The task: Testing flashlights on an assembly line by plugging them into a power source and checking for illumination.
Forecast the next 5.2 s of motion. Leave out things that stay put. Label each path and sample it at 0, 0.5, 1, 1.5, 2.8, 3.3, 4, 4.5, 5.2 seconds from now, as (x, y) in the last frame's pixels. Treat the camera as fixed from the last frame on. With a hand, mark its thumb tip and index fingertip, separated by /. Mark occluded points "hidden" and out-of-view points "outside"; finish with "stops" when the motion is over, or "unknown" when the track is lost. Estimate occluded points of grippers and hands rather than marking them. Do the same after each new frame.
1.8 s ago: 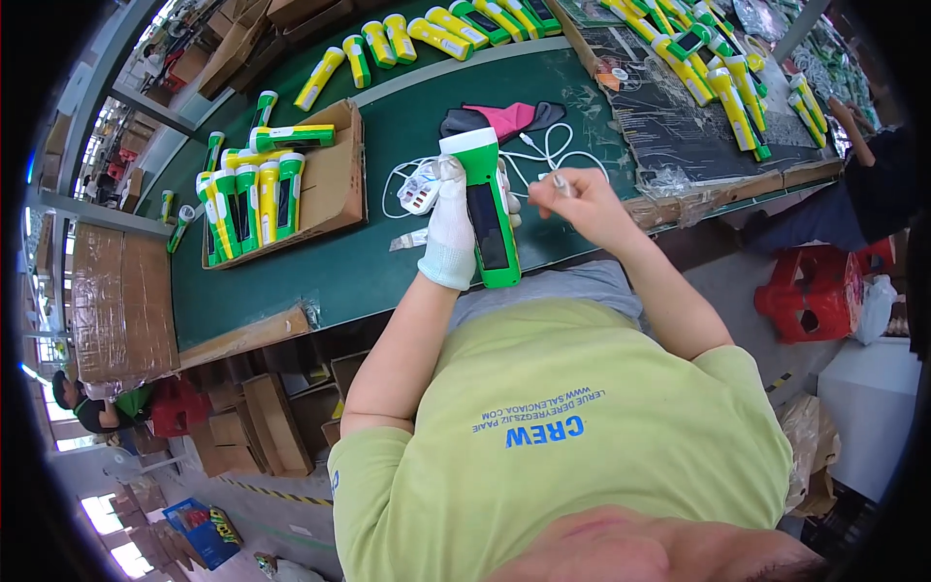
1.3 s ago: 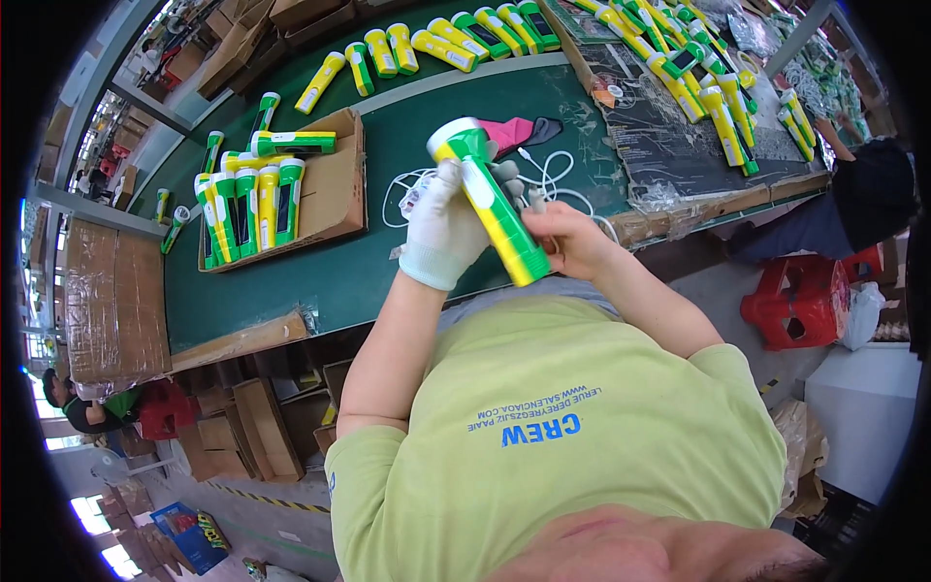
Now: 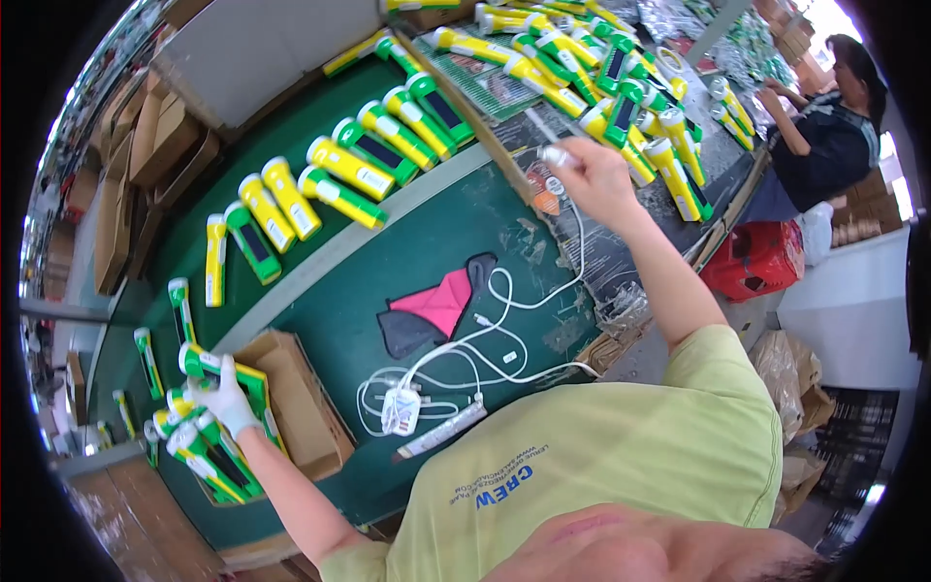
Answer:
green and yellow flashlight: (223, 370) (408, 340) (447, 311) (388, 325) (412, 347) (399, 355) (420, 371) (588, 94) (587, 33)
white charging cable: (564, 284) (496, 368) (502, 346) (499, 329) (500, 353) (497, 357) (512, 333) (558, 298) (559, 229)
left hand: (225, 355)/(197, 366) (391, 353)/(385, 309) (467, 334)/(420, 289) (367, 294)/(393, 284) (356, 307)/(419, 284) (365, 332)/(403, 297) (352, 347)/(434, 306) (399, 312)/(375, 264) (279, 228)/(270, 239)
right hand: (555, 162)/(558, 152) (458, 337)/(430, 287) (445, 299)/(439, 263) (470, 295)/(455, 288) (439, 302)/(430, 300) (444, 308)/(434, 303) (454, 273)/(448, 275) (545, 184)/(546, 175) (603, 76)/(596, 55)

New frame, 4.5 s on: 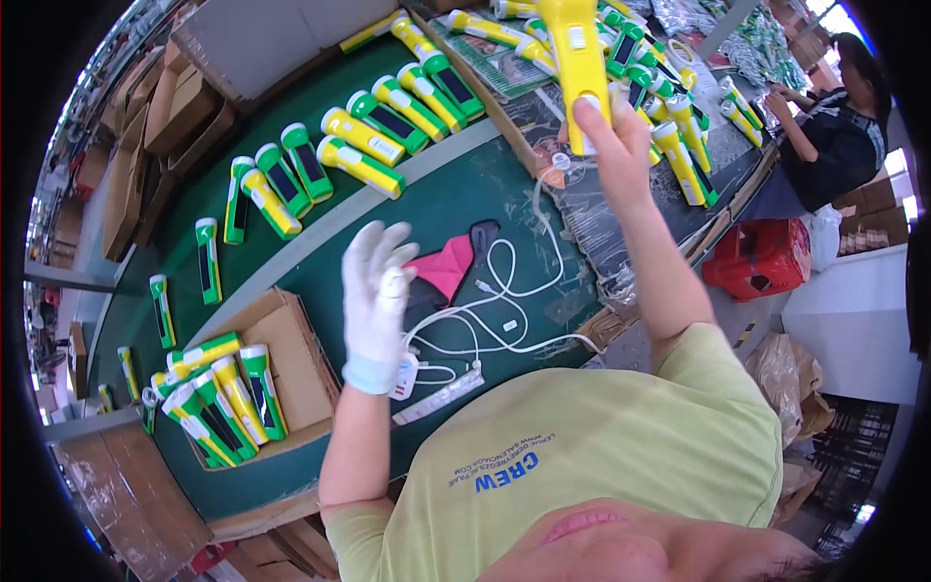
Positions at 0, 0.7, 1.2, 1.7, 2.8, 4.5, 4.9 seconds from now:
green and yellow flashlight: (579, 65) (586, 20) hidden hidden hidden hidden hidden
green and yellow flashlight: (269, 201) (269, 215) (410, 236) (444, 283) (383, 277) (424, 264) (612, 32)
white charging cable: (554, 262) (560, 209) (538, 273) (508, 330) (515, 249) (509, 336) (568, 247)
left hand: (396, 267)/(375, 226) (285, 204)/(276, 216) (370, 266)/(378, 222) (454, 306)/(424, 254) (367, 239)/(385, 230) (437, 305)/(401, 244) (293, 237)/(293, 223)
right hand: (539, 149)/(541, 144) (602, 60)/(595, 41) (491, 201)/(496, 157) (459, 290)/(450, 231) (468, 368)/(453, 372) (474, 293)/(475, 243) (593, 61)/(619, 70)

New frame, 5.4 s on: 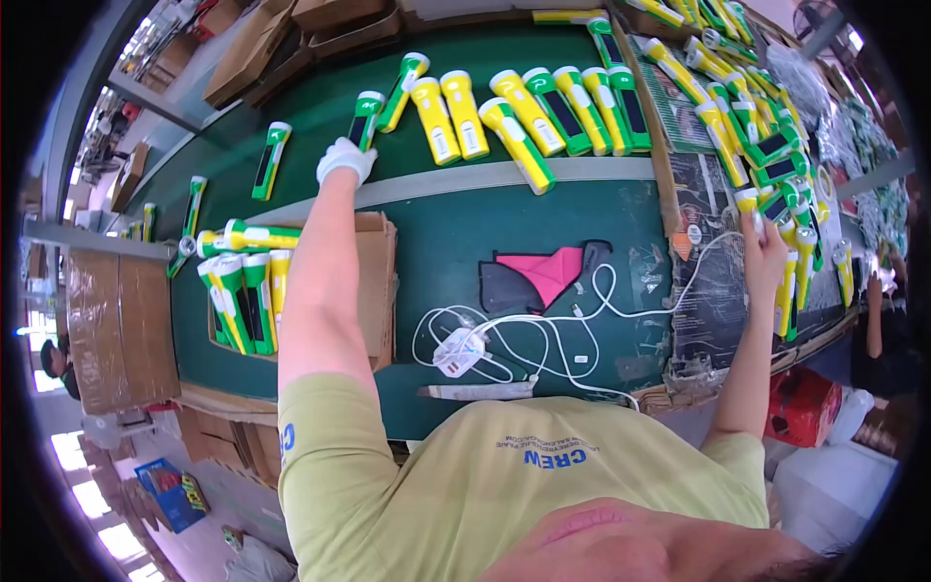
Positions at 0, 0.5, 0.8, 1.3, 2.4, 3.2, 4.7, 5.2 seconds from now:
green and yellow flashlight: (362, 124) (537, 267) (548, 325) (494, 300) (535, 297) (528, 330) (534, 351) (526, 359)
white charging cable: (655, 311) (618, 335) (594, 364) (601, 340) (638, 303) (634, 296) (643, 306) (621, 315)
left hand: (374, 153)/(347, 151) (497, 299)/(495, 251) (545, 334)/(540, 277) (479, 247)/(510, 251) (505, 246)/(547, 249) (538, 311)/(511, 267) (484, 271)/(555, 295) (451, 284)/(551, 287)
right hand: (745, 217)/(750, 222) (626, 268)/(627, 231) (575, 303)/(572, 266) (577, 316)/(571, 307) (566, 309)/(552, 303) (566, 318)/(563, 311) (570, 330)/(566, 320) (637, 274)/(634, 266)

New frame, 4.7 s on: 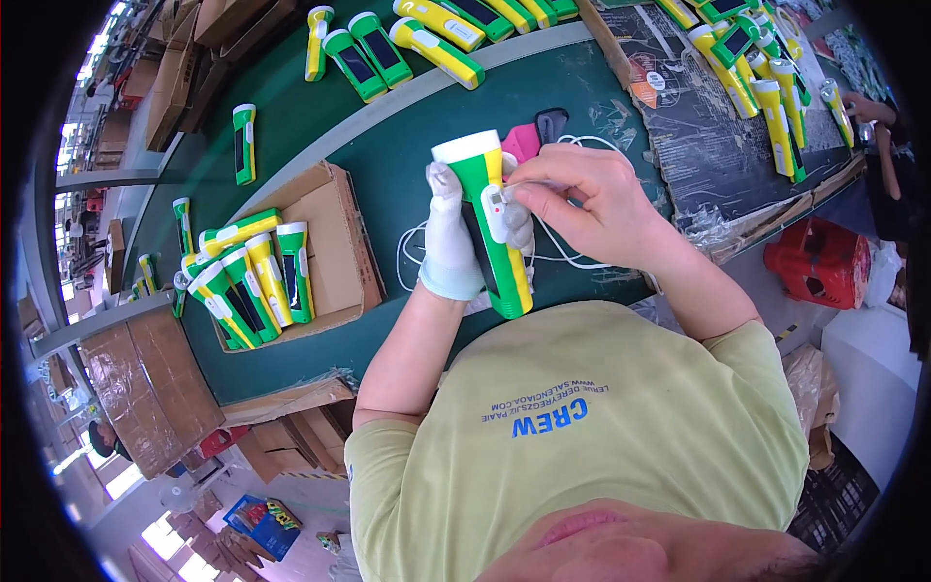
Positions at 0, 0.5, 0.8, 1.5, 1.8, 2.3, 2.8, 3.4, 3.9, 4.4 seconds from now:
green and yellow flashlight: (487, 221) (471, 218) (504, 156) (602, 74) (550, 155) (744, 43) (498, 173) (569, 314) (511, 130) outside
white charging cable: (604, 143) (594, 171) (572, 219) (630, 176) (566, 216) (615, 174) (578, 159) (560, 185) (601, 204) (631, 183)
left hand: (417, 162)/(508, 165) (373, 179)/(491, 152) (455, 114)/(479, 116) (566, 156)/(566, 138) (546, 144)/(543, 116) (503, 159)/(524, 142) (553, 189)/(542, 166) (587, 353)/(604, 310) (532, 147)/(506, 117) (472, 139)/(496, 111)
right hand: (529, 192)/(521, 184) (595, 121)/(590, 115) (565, 214)/(583, 160) (652, 72)/(642, 71) (611, 157)/(571, 178) (702, 86)/(678, 76) (575, 201)/(588, 193) (578, 303)/(568, 254) (557, 79)/(545, 85) (635, 0)/(651, 1)

